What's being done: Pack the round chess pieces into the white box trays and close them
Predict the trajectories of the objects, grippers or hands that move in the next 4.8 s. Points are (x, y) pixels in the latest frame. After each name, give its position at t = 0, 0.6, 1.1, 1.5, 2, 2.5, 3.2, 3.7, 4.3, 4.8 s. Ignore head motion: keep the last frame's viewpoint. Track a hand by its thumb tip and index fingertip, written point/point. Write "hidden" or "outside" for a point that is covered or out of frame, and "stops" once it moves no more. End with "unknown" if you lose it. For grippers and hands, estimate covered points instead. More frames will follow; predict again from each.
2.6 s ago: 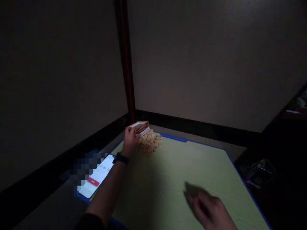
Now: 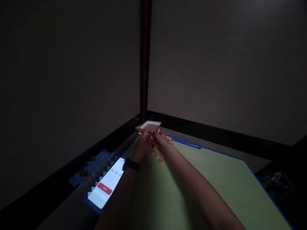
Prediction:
white box tray: hidden (162, 132) (197, 149) (209, 162) (212, 162) (211, 162) (214, 163) stops
round wooden chess piece: hidden hidden hidden hidden hidden hidden hidden (181, 149) (181, 157) (176, 154)
left hand: (149, 138)/(150, 130) (148, 136)/(149, 129) (149, 135)/(148, 129) (151, 139)/(150, 131) (151, 141)/(150, 131) (146, 141)/(147, 131) (146, 141)/(146, 130) (158, 143)/(159, 144) (158, 164)/(160, 161) (162, 152)/(162, 153)
right hand: (151, 134)/(155, 133) (168, 135)/(171, 132) (208, 159)/(209, 158) (222, 172)/(219, 172) (226, 173)/(221, 173) (225, 175)/(220, 174) (176, 152)/(171, 147) (181, 148)/(178, 145) (180, 160)/(177, 155) (178, 156)/(172, 152)

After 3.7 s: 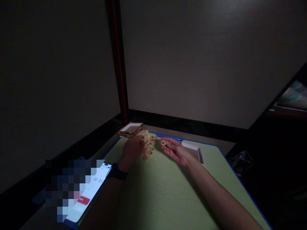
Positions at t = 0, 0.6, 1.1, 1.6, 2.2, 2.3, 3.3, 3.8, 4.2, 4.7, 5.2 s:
white box tray: (193, 152) (193, 152) (193, 152) (192, 153) (179, 169) (180, 170) (179, 174) (176, 174) stops
round wooden chess piece: (164, 144) (164, 151) (160, 149) (169, 149) (179, 162) (178, 159) (171, 159) hidden hidden hidden (173, 159)
left hand: (141, 141)/(143, 142) (143, 161)/(145, 159) (146, 150)/(146, 150) (147, 146)/(148, 148) (170, 165)/(172, 162) (169, 164)/(171, 163) (168, 160)/(167, 165) (147, 148)/(145, 152) (147, 153)/(147, 155) stops
right hand: (163, 143)/(161, 140) (163, 155)/(160, 150) (162, 151)/(157, 148) (170, 151)/(168, 150) (177, 165)/(175, 165) (177, 162)/(175, 161) (175, 161)/(171, 160) (159, 148)/(153, 146) (155, 143)/(152, 143) (159, 147)/(154, 145) (164, 151)/(163, 146)

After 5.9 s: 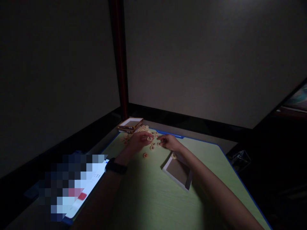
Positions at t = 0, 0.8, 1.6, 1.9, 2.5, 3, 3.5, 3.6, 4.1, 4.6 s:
white box tray: (178, 171) (178, 171) (178, 171) (178, 172) (176, 173) (173, 163) (175, 163) (176, 163) (179, 164) (175, 165)
round wooden chess piece: (150, 138) hidden (160, 147) hidden hidden hidden hidden hidden hidden hidden
round wooden chess piece: hidden hidden (163, 133) (175, 156) (172, 159) (176, 155) (176, 155) (176, 155) (176, 154) hidden
left hand: (151, 142)/(151, 138) (146, 150)/(148, 146) (161, 150)/(158, 154) (166, 160)/(167, 163) (166, 158)/(167, 162) (163, 151)/(163, 152) (164, 158)/(166, 159) (164, 158)/(166, 160) (170, 162)/(169, 162) (163, 167)/(161, 168)
right hand: (160, 144)/(157, 140) (156, 136)/(153, 135) (165, 136)/(162, 134) (178, 157)/(177, 158) (172, 162)/(170, 156) (178, 158)/(174, 154) (183, 160)/(179, 158) (181, 160)/(177, 156) (178, 150)/(175, 148) (151, 143)/(147, 142)

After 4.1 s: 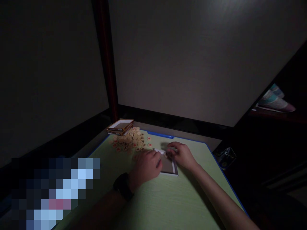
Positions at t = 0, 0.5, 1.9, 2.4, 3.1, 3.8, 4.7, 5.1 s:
round wooden chess piece: hidden hidden (168, 147) (161, 154) (162, 153) (161, 152) hidden hidden
left hand: (159, 162)/(159, 162) (152, 167)/(150, 169) (131, 154)/(132, 150) (130, 150)/(133, 151) (130, 150)/(133, 150) (132, 151)/(133, 154) (122, 142)/(123, 144) (127, 145)/(128, 146)
right hand: (168, 150)/(165, 148) (141, 144)/(138, 144) (164, 152)/(164, 146) (161, 157)/(157, 154) (162, 156)/(158, 154) (162, 154)/(157, 150) (140, 142)/(137, 142) (139, 138)/(137, 135)

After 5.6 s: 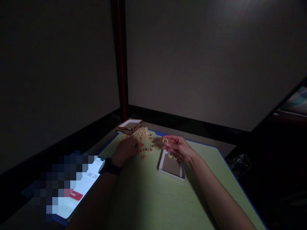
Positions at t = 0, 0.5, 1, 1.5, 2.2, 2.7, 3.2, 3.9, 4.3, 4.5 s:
round wooden chess piece: (165, 141) (166, 142) (166, 143) (166, 144) (159, 148) (150, 153) stops
left hand: (138, 145)/(136, 148) (139, 148)/(138, 148) (139, 144)/(141, 144) (141, 144)/(144, 143) (136, 149)/(137, 149) (133, 141)/(135, 142) (131, 142)/(134, 140) (135, 143)/(138, 142) (135, 139)/(136, 141) (137, 140)/(138, 142)
right hand: (164, 145)/(162, 139) (166, 150)/(164, 141) (165, 151)/(164, 142) (165, 152)/(164, 143) (157, 152)/(158, 149) (151, 158)/(147, 156) (146, 143)/(140, 141) (148, 145)/(142, 141) (147, 143)/(144, 144) (146, 142)/(144, 143)

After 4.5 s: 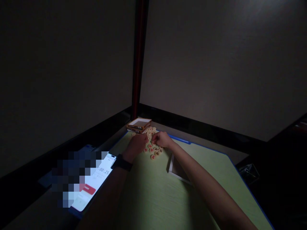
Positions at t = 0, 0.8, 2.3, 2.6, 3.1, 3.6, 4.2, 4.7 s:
left hand: (146, 140)/(147, 142) (144, 142)/(146, 144) (139, 139)/(140, 142) (139, 138)/(140, 141) (140, 137)/(142, 141) (142, 139)/(145, 138) (144, 140)/(144, 143) (138, 135)/(138, 139)
right hand: (154, 142)/(152, 143) (152, 142)/(149, 141) (149, 143)/(145, 142) (150, 145)/(145, 141) (149, 141)/(149, 137) (150, 140)/(149, 136) (149, 144)/(148, 141) (145, 139)/(143, 137)

